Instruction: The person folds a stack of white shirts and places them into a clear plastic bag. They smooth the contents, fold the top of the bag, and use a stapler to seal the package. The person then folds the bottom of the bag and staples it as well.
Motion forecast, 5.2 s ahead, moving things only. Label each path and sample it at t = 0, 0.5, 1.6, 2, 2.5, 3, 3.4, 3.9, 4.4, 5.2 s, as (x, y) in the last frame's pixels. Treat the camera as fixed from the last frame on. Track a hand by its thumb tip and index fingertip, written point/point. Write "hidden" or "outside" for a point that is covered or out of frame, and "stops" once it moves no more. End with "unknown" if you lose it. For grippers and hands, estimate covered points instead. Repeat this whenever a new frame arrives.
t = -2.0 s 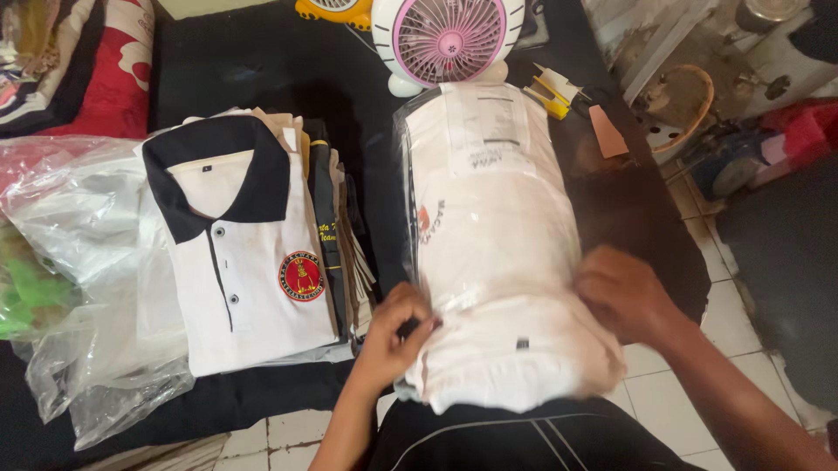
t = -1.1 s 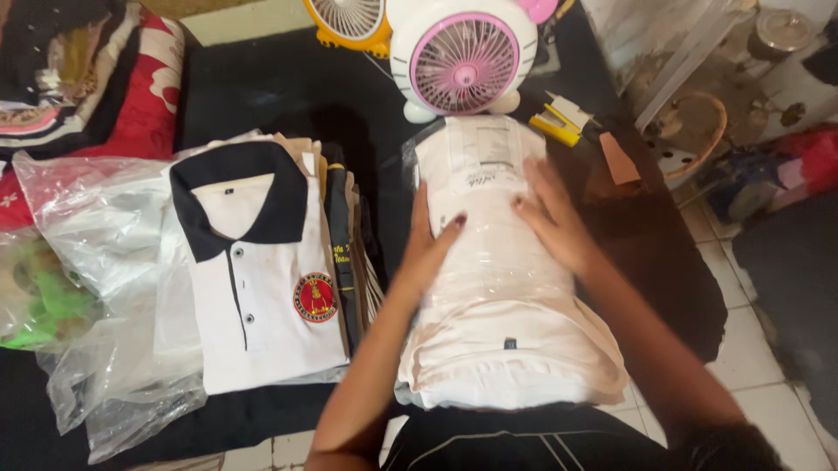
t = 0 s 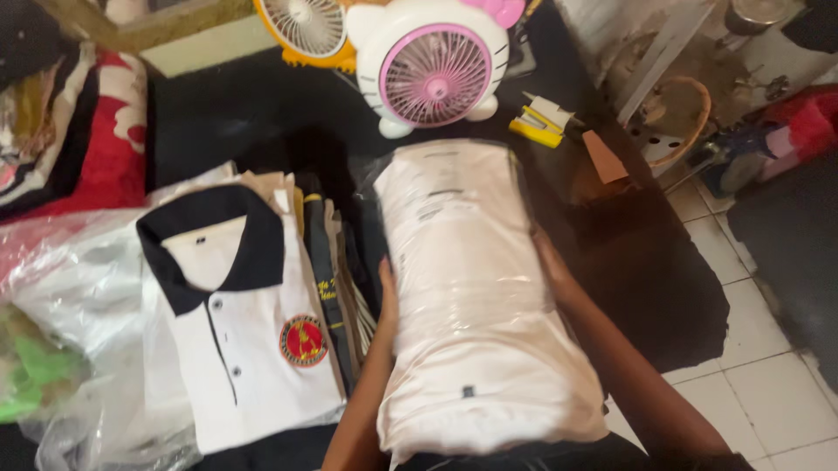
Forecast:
left hand: (397, 256)/(431, 258) (398, 275)/(408, 268) (406, 327)/(412, 310) (413, 248)/(374, 221) (387, 278)/(376, 254) (402, 293)/(403, 285) (435, 317)/(438, 311) (444, 358)/(450, 345) (403, 350)/(403, 327) (425, 343)/(412, 334)
right hand: (538, 235)/(520, 226) (545, 223)/(535, 211) (519, 256)/(511, 223) (463, 274)/(444, 213) (418, 328)/(392, 302) (550, 257)/(541, 244) (555, 296)/(544, 286) (581, 347)/(574, 323) (592, 306)/(587, 289) (562, 300)/(559, 295)

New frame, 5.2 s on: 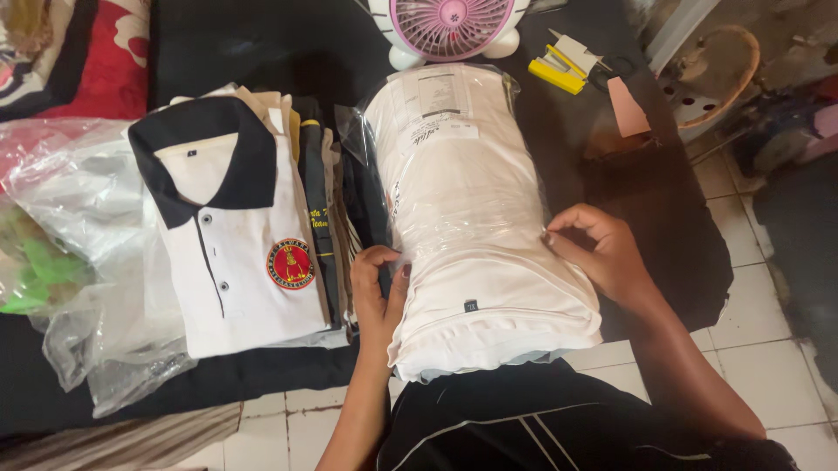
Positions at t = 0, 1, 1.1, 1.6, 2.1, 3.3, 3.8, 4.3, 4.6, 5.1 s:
stack of folded shirts in a clear plastic bag: (471, 220) (507, 211) (506, 212) (520, 211) (522, 209) (519, 204) (512, 211) (481, 235) (479, 228) (495, 208)
left hand: (406, 269)/(395, 259) (470, 283)/(468, 303) (459, 284)/(458, 313) (468, 282)/(464, 305) (470, 283)/(469, 294) (525, 296)/(508, 276) (499, 319)/(474, 306) (397, 212)/(379, 209) (405, 231)/(385, 215) (407, 274)/(410, 259)
right hand: (550, 241)/(548, 235) (598, 254)/(599, 242) (591, 251)/(591, 237) (592, 225)/(594, 204) (591, 214)/(591, 200) (597, 267)/(605, 241) (592, 268)/(600, 262) (543, 162)/(519, 164) (529, 182)/(509, 178) (611, 212)/(587, 163)

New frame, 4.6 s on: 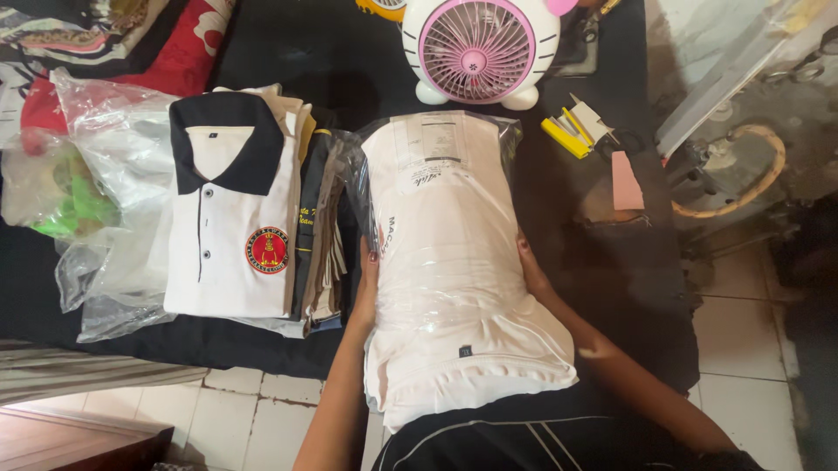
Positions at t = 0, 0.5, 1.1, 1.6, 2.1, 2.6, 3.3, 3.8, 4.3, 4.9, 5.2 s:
stack of folded shirts in a clear plastic bag: (449, 264) (456, 249) (451, 251) (458, 246) (442, 262) (424, 258) (422, 262) (490, 274) (590, 250) (595, 240) (580, 239)
left hand: (370, 253)/(364, 235) (375, 293)/(384, 280) (384, 287)/(384, 276) (370, 286)/(388, 271) (364, 286)/(404, 290) (364, 284)/(399, 285) (354, 284)/(393, 280) (391, 308)/(401, 275) (506, 268)/(509, 249) (498, 247)/(492, 237) (521, 253)/(502, 223)
right hand: (508, 231)/(496, 224) (535, 275)/(534, 225) (455, 404)/(450, 341) (479, 396)/(499, 337) (421, 399)/(447, 336) (391, 383)/(433, 321) (389, 375)/(434, 317) (543, 382)/(605, 333) (659, 372)/(671, 346) (655, 235)/(655, 220) (605, 256)/(598, 235)

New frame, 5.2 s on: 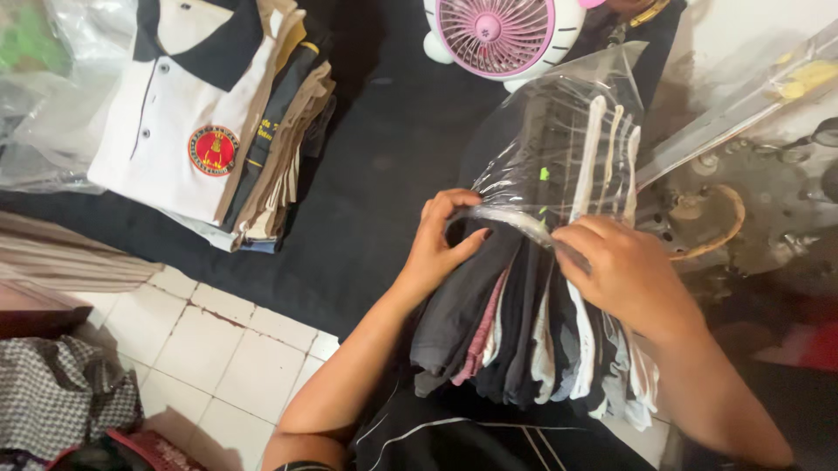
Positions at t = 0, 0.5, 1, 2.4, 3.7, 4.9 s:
stack of folded shirts in a clear plastic bag: (543, 238) (540, 245) (530, 251) (504, 246) (534, 267) (531, 251)
left hand: (486, 236)/(477, 202) (485, 246)/(476, 223) (428, 338)/(428, 329) (441, 352)/(440, 337) (417, 321)/(420, 314) (482, 282)/(496, 227)
right hand: (560, 260)/(560, 238) (517, 303)/(516, 294) (505, 372)/(503, 362) (477, 403)/(470, 340) (465, 417)/(473, 354) (599, 302)/(600, 273)

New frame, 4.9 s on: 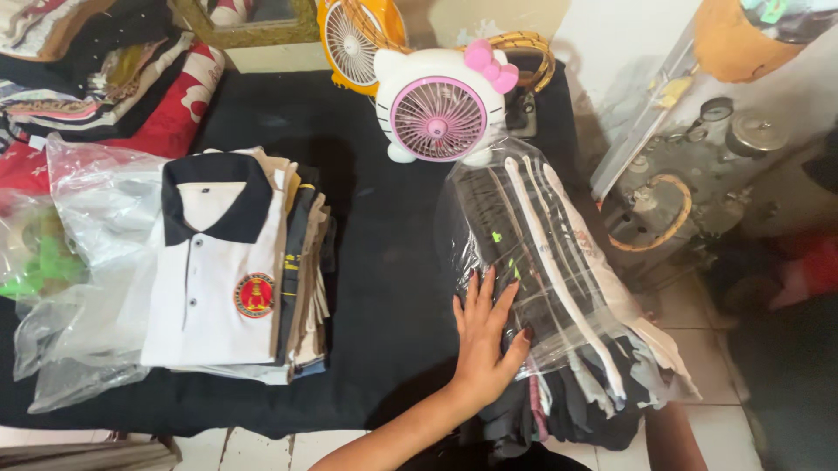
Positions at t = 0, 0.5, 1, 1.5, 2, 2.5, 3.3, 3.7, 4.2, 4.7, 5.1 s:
stack of folded shirts in a clear plastic bag: (547, 296) (430, 314) (321, 342) (340, 342) (365, 318) (378, 320) (375, 318) (370, 320) (338, 325) (375, 327) (382, 322)
left hand: (524, 336)/(513, 286) (359, 377)/(371, 340) (273, 391)/(270, 339) (353, 343)/(368, 315) (372, 331)/(381, 295) (384, 337)/(392, 304) (378, 357)/(382, 316) (378, 406)/(388, 376) (265, 401)/(320, 381) (291, 297)/(317, 295) (305, 299)/(334, 302)
right hand: (623, 316)/(609, 291) (479, 353)/(487, 308) (274, 423)/(291, 368) outside/(313, 437) (443, 345)/(442, 320) (452, 316)/(462, 307) (458, 372)/(456, 332) (461, 368)/(453, 330) (444, 390)/(434, 384) (430, 255)/(428, 245) (430, 268)/(426, 259)

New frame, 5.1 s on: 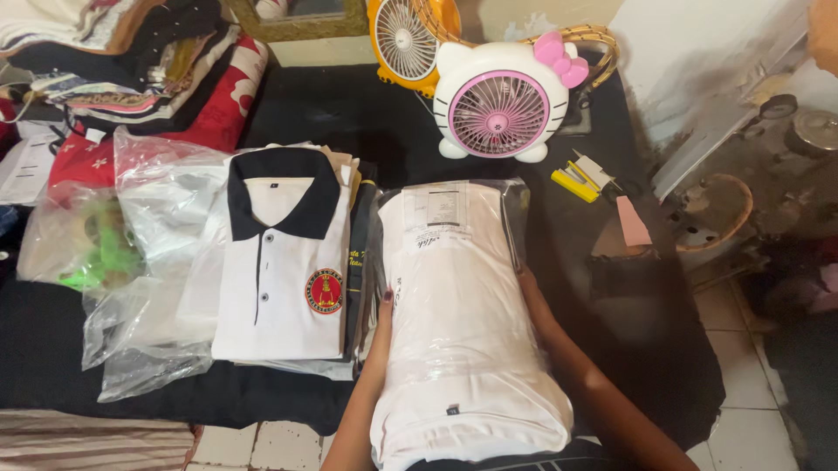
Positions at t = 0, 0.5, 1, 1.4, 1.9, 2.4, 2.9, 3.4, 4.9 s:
stack of folded shirts in a clear plastic bag: (460, 327) (463, 330) (469, 332) (447, 312) (495, 304) (500, 301) (512, 297) (502, 301) (479, 315)
left hand: (385, 298)/(405, 301) (389, 306)/(391, 301) (403, 339)/(405, 320) (411, 313)/(416, 296) (427, 294)/(434, 268) (417, 327)/(439, 306) (431, 351)/(432, 307) (454, 363)/(448, 341) (433, 369)/(432, 358)
right hand: (516, 277)/(505, 265) (524, 279)/(513, 266) (534, 301)/(525, 286) (533, 340)/(522, 316) (550, 330)/(541, 315) (567, 341)/(554, 328) (600, 346)/(586, 325) (552, 376)/(554, 343) (531, 373)/(531, 362)

